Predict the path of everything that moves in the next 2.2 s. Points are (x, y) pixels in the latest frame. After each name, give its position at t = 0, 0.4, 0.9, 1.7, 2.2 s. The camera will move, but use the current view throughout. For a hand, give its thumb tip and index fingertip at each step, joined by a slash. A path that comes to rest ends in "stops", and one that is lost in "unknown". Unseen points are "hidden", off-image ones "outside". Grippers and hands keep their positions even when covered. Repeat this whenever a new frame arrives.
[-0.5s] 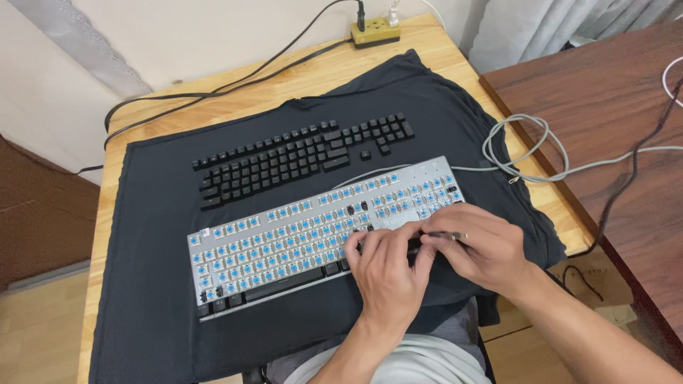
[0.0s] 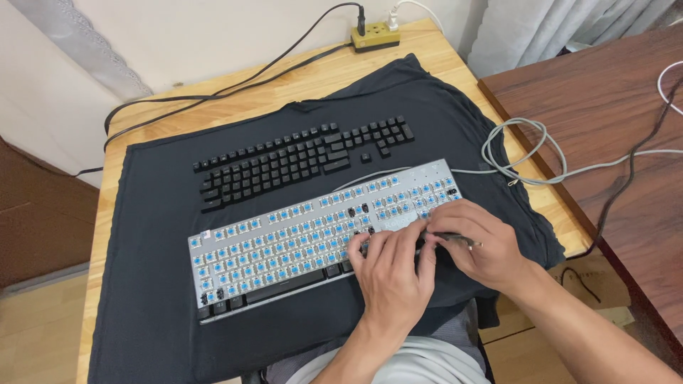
metal keycap puller tool: (452, 238) (446, 238) (450, 231) (394, 138) (423, 151)
black keycap: (421, 240) (425, 236) (421, 228) (390, 143) (390, 150)
left hand: (430, 238)/(424, 224) (427, 238)/(423, 227) (415, 237)/(412, 219) (428, 245)/(425, 232) (428, 245)/(427, 232)
right hand: (431, 237)/(430, 228) (459, 227)/(447, 242) (430, 232)/(421, 220) (396, 152)/(394, 143) (411, 157)/(414, 148)

